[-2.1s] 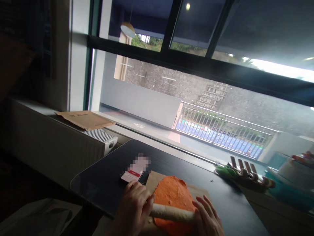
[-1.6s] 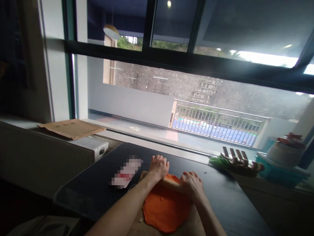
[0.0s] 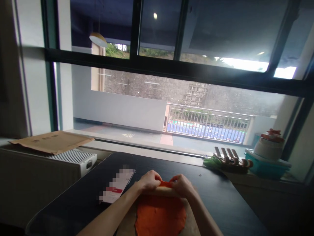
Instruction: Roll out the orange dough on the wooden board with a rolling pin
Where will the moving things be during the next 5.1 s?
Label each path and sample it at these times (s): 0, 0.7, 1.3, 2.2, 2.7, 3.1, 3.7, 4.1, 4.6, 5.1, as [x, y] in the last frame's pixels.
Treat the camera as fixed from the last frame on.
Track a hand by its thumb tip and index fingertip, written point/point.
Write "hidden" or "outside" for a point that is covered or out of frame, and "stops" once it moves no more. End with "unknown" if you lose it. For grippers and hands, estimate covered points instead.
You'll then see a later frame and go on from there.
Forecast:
wooden rolling pin: [164, 191] [165, 194] [166, 197] [162, 192] [162, 196] [162, 197] [163, 196] [165, 191] [164, 201] [158, 225]
orange dough: [161, 211] [161, 214] [162, 216] [161, 213] [161, 217] [160, 217] [160, 214] [161, 214] [161, 212] [161, 212]
left hand: [160, 184]/[163, 184] [159, 185]/[162, 189] [153, 193]/[160, 190] [160, 191]/[160, 180] [155, 202]/[163, 192] [155, 199]/[159, 180] [153, 191]/[152, 188] [155, 188]/[154, 184] [146, 202]/[151, 195] outside/[154, 216]
right hand: [173, 182]/[170, 183] [175, 186]/[169, 188] [178, 188]/[172, 183] [169, 182]/[166, 189] [169, 188]/[169, 200] [168, 197]/[168, 203] [174, 202]/[172, 188] [175, 193]/[171, 188] [183, 212]/[177, 204] outside/[167, 224]

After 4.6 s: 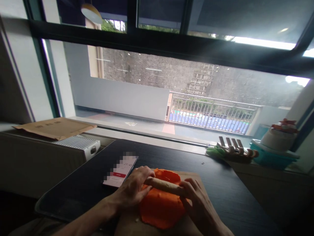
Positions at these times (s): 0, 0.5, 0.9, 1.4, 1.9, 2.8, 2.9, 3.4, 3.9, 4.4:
wooden rolling pin: [166, 187] [160, 208] [163, 206] [165, 206] [167, 204] [169, 192] [169, 192] [170, 193] [170, 193] [165, 200]
orange dough: [163, 200] [163, 200] [163, 200] [163, 200] [163, 200] [168, 193] [167, 192] [164, 190] [167, 192] [164, 198]
left hand: [149, 187]/[153, 181] [145, 226]/[156, 201] [148, 220]/[157, 197] [150, 224]/[159, 195] [153, 207]/[160, 199] [154, 218]/[156, 224] unknown
right hand: [185, 198]/[179, 190] [168, 230]/[169, 208] [169, 216]/[169, 210] [165, 214]/[166, 204] [167, 219]/[165, 221] [163, 222]/[163, 217] [159, 226]/[161, 218] [168, 203]/[167, 213] [170, 218]/[172, 221] [175, 200]/[172, 206]

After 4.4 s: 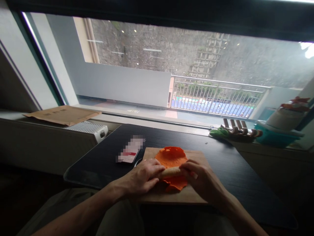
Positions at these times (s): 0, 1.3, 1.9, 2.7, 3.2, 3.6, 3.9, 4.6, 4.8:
wooden rolling pin: [172, 172] [169, 193] [173, 164] [171, 151] [172, 151] [171, 148] [169, 157] [171, 153] [172, 158]
left hand: [158, 181]/[167, 174] [157, 185]/[159, 168] [163, 139]/[163, 143] [164, 136]/[164, 141] [167, 145]/[165, 143] [166, 139]/[162, 144] [160, 158]/[161, 150] [164, 148]/[163, 149] [161, 159]/[163, 153]
right hand: [181, 171]/[179, 175] [182, 187]/[181, 170] [186, 147]/[182, 144] [182, 139]/[181, 142] [179, 142]/[179, 145] [178, 140]/[179, 142] [176, 159]/[178, 151] [180, 150]/[180, 148] [182, 165]/[182, 154]

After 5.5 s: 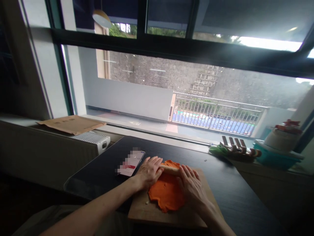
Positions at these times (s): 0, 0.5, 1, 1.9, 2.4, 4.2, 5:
wooden rolling pin: [171, 170] [169, 173] [182, 165] [183, 165] [182, 169] [176, 168] [176, 168]
left hand: [162, 167]/[164, 161] [163, 154]/[162, 157] [159, 159]/[159, 155] [168, 164]/[170, 162] [164, 162]/[167, 158] [158, 148]/[160, 150] [167, 157]/[164, 163]
right hand: [180, 175]/[179, 166] [179, 178]/[176, 174] [189, 172]/[189, 172] [191, 173]/[191, 174] [194, 177]/[190, 172] [188, 176]/[189, 175] [185, 165]/[189, 173]

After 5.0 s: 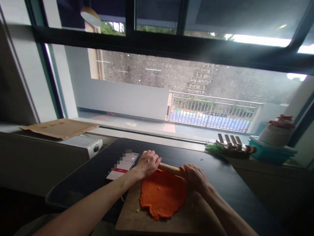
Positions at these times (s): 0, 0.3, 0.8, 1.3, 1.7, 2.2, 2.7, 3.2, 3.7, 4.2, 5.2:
left hand: [161, 159]/[159, 165] [157, 156]/[155, 164] [157, 157]/[157, 157] [162, 171]/[161, 167] [160, 162]/[159, 161] [160, 159]/[158, 161] [162, 170]/[161, 167] [163, 154]/[159, 149] [162, 159]/[159, 152] [163, 156]/[160, 151] [163, 163]/[161, 156]
right hand: [181, 166]/[185, 174] [181, 160]/[185, 168] [165, 153]/[168, 152] [171, 166]/[172, 162] [166, 158]/[168, 155] [167, 158]/[168, 154] [179, 162]/[181, 159] [171, 154]/[174, 152] [171, 158]/[176, 154] [170, 156]/[174, 153] [168, 163]/[172, 158]

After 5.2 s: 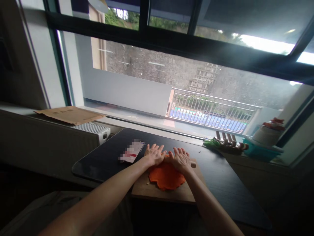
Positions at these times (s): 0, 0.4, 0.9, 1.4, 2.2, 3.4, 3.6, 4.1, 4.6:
left hand: [166, 151]/[164, 146] [166, 143]/[163, 139] [165, 151]/[163, 147] [168, 149]/[165, 144] [171, 149]/[167, 144] [170, 149]/[166, 147] [170, 148]/[165, 153] [168, 147]/[165, 151] [165, 153]/[162, 155]
right hand: [170, 152]/[174, 148] [169, 144]/[172, 142] [173, 151]/[174, 149] [174, 147]/[176, 147] [177, 150]/[178, 150] unknown

